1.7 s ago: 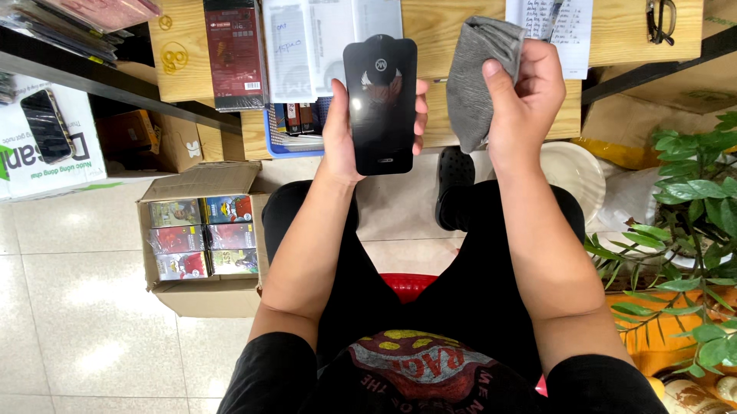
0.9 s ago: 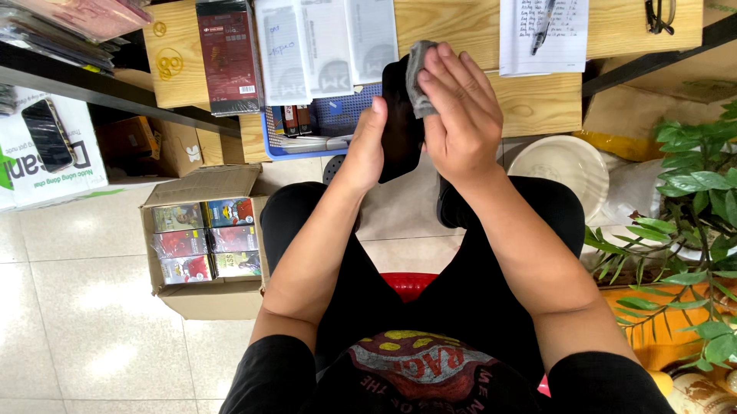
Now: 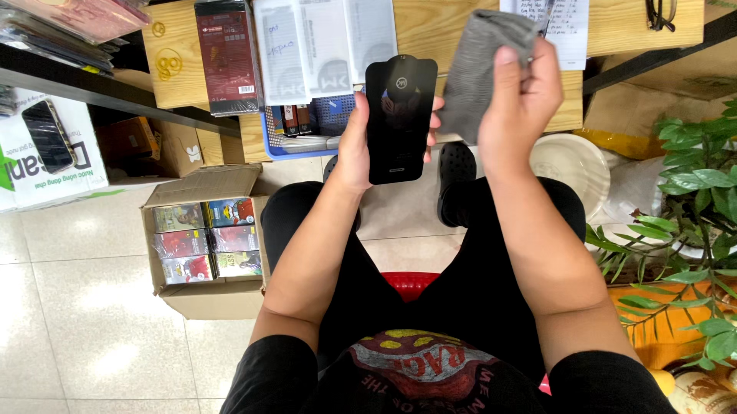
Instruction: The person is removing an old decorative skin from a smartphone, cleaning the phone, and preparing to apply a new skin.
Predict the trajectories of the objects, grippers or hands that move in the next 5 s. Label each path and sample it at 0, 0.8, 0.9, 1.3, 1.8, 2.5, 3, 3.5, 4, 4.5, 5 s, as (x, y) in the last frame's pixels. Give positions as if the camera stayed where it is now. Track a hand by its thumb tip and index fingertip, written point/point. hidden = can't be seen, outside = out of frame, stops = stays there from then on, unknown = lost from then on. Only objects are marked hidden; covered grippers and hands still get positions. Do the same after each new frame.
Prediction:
black glass screen protector: (398, 120) (366, 94) (357, 91) (406, 117) (361, 95) (344, 91) (399, 141) (345, 76) (368, 92) (363, 91) (356, 89)
grey cleaning cloth: (479, 74) (396, 129) (390, 133) (437, 84) (392, 113) (450, 103) (417, 73) (381, 134) (402, 102) (390, 108) (392, 117)
left hand: (357, 96)/(440, 101) (330, 88)/(387, 63) (319, 85)/(382, 59) (387, 108)/(420, 81) (325, 87)/(379, 63) (295, 74)/(385, 64) (390, 90)/(420, 74) (302, 64)/(375, 51) (332, 74)/(398, 58) (328, 84)/(389, 59) (317, 79)/(375, 56)
right hand: (505, 48)/(505, 33) (393, 119)/(406, 120) (389, 124)/(399, 121) (441, 62)/(449, 67) (403, 112)/(402, 102) (464, 90)/(462, 70) (406, 98)/(402, 81) (377, 160)/(359, 149) (404, 97)/(418, 90) (401, 107)/(410, 107) (400, 116)/(410, 111)

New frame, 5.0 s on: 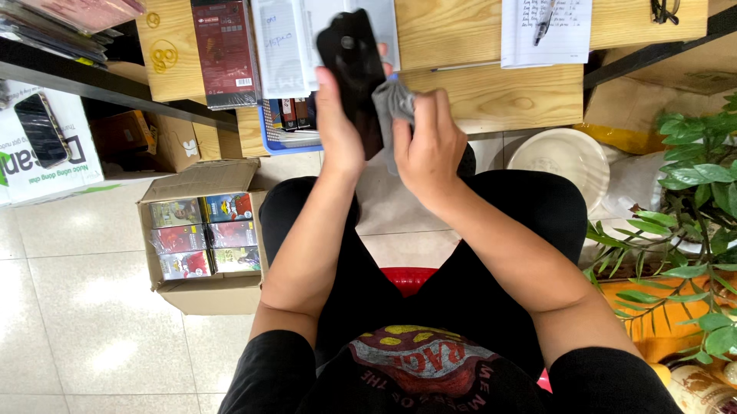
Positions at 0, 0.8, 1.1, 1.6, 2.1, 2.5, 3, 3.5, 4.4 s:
black glass screen protector: (357, 83) (413, 126) (411, 116) (380, 72) (428, 137) (423, 135) (345, 78) (418, 122) (329, 73)
grey cleaning cloth: (394, 112) (432, 71) (422, 93) (401, 121) (445, 92) (429, 99) (383, 148) (456, 61) (391, 157)
left hand: (318, 73)/(377, 49) (407, 97)/(434, 79) (402, 95)/(425, 73) (365, 78)/(388, 42) (436, 125)/(436, 97) (419, 120)/(420, 83) (307, 68)/(347, 36) (412, 104)/(433, 90) (279, 55)/(339, 21)
right hand: (402, 111)/(412, 106) (440, 63)/(446, 68) (425, 83)/(435, 92) (405, 113)/(418, 118) (449, 79)/(449, 74) (429, 90)/(434, 84) (396, 141)/(398, 133) (451, 59)/(451, 58) (401, 163)/(381, 160)

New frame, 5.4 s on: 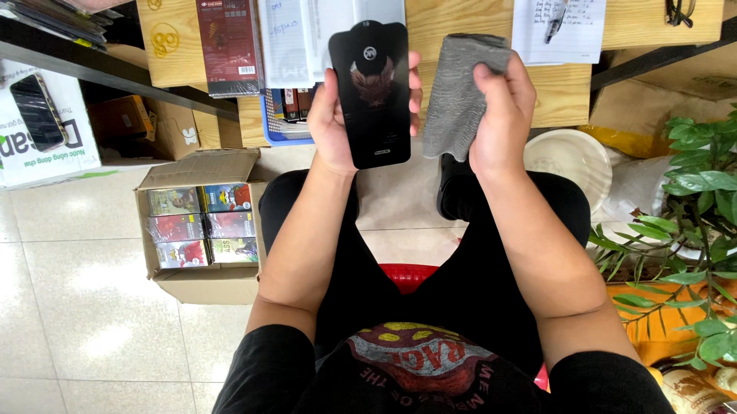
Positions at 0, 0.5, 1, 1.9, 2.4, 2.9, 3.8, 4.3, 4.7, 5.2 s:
black glass screen protector: (373, 95) (410, 147) (398, 137) (327, 71) (351, 84) (364, 93) (386, 87) (397, 81) (402, 77) (410, 75)
grey cleaning cloth: (461, 94) (425, 73) (439, 66) (368, 162) (461, 86) (485, 48) outside stops
left hand: (329, 74)/(418, 58) (407, 95)/(434, 66) (381, 79)/(410, 56) (273, 48)/(351, 13) (301, 61)/(391, 40) (315, 64)/(407, 55) (345, 57)/(425, 49) (389, 58)/(412, 42) (396, 60)/(415, 38) (428, 78)/(420, 42)
right hand: (479, 72)/(476, 65) (416, 97)/(417, 76) (404, 104)/(403, 79) (392, 169)/(367, 163) (478, 50)/(475, 46) (500, 14)/outside (451, 15)/outside (433, 42)/(427, 10) (426, 59)/(421, 14) (430, 67)/(423, 5)

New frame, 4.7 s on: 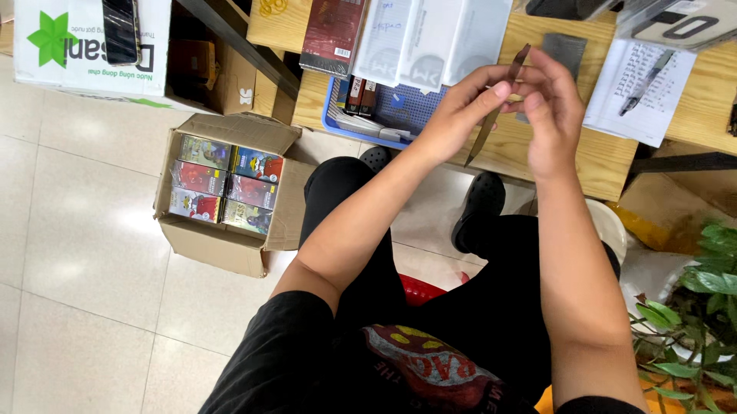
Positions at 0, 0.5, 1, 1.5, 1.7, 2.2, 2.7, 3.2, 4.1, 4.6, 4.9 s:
black glass screen protector: (499, 103) (507, 105) (514, 106) (524, 108) (544, 110) (545, 119) (538, 117) (541, 114) (553, 117) (574, 119) (559, 132)
white protective sleeve: (430, 41) (430, 41) (430, 41) (430, 41) (430, 41) (430, 41) (430, 41) (429, 34) (469, 59) (505, 83) (494, 95)
left hand: (504, 87)/(522, 73) (524, 112)/(524, 79) (530, 126)/(523, 82) (536, 139)/(526, 81) (524, 118)/(515, 80) (495, 88)/(501, 103) (487, 90)/(488, 102) (432, 80)/(425, 74) (443, 78)/(420, 43) (471, 108)/(486, 91) (453, 92)/(462, 106)
right hand: (530, 94)/(534, 55) (535, 102)/(542, 47) (536, 98)/(550, 49) (558, 98)/(567, 47) (602, 91)/(588, 39) (611, 83)/(573, 47) (601, 80)/(563, 44) (607, 74)/(566, 42) (615, 81)/(574, 47) (613, 102)/(578, 61) (580, 123)/(544, 85)

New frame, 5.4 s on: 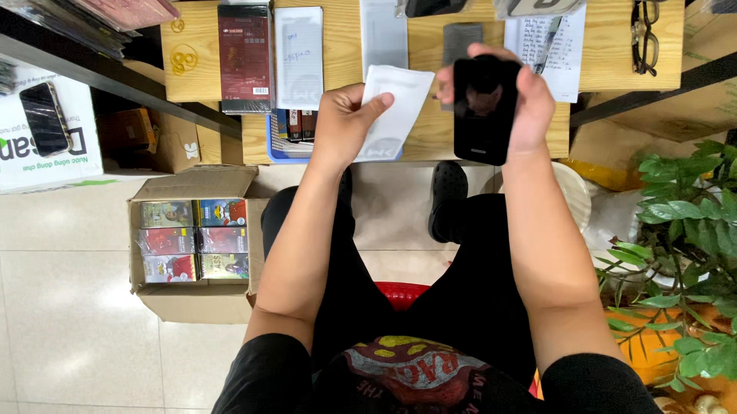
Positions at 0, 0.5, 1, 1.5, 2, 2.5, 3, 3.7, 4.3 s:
black glass screen protector: (485, 109) (497, 92) (516, 78) (497, 89) (507, 78) (474, 84) (441, 71) hidden hidden
white protective sleeve: (391, 113) (411, 111) (422, 120) (431, 136) (433, 161) (442, 156) (432, 135) (426, 131) (389, 90)
left hand: (391, 95)/(388, 110) (407, 115)/(391, 128) (415, 127)/(401, 132) (423, 139)/(411, 141) (437, 135)/(422, 156) (428, 115)/(443, 128) (408, 97)/(428, 104) (403, 95)/(422, 99) (349, 77)/(367, 68)
right hand: (521, 72)/(472, 52) (546, 51)/(501, 20) (584, 32)/(506, 13) (552, 42)/(497, 17) (571, 31)/(488, 15) (527, 40)/(493, 14) (472, 71)/(446, 56) (437, 88)/(434, 80) (402, 135)/(396, 123)

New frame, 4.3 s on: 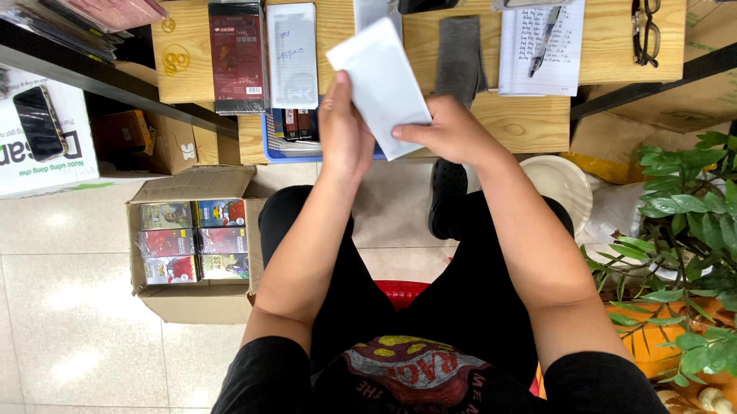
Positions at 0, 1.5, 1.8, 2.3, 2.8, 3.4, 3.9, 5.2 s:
white protective sleeve: (381, 89) (412, 93) (409, 80) (406, 76) (385, 63) (411, 77) (411, 82) (399, 73)
left hand: (341, 75)/(360, 66) (386, 96)/(369, 93) (365, 84)/(364, 80) (361, 83)/(360, 76) (353, 69)/(327, 46) (394, 92)/(374, 61) (396, 91)/(372, 76) (363, 76)/(359, 72)
right hand: (396, 134)/(391, 122) (425, 85)/(443, 78) (440, 75)/(447, 63) (442, 72)/(448, 63) (422, 81)/(469, 19) (435, 72)/(444, 64) (406, 89)/(448, 73) (432, 74)/(427, 66)

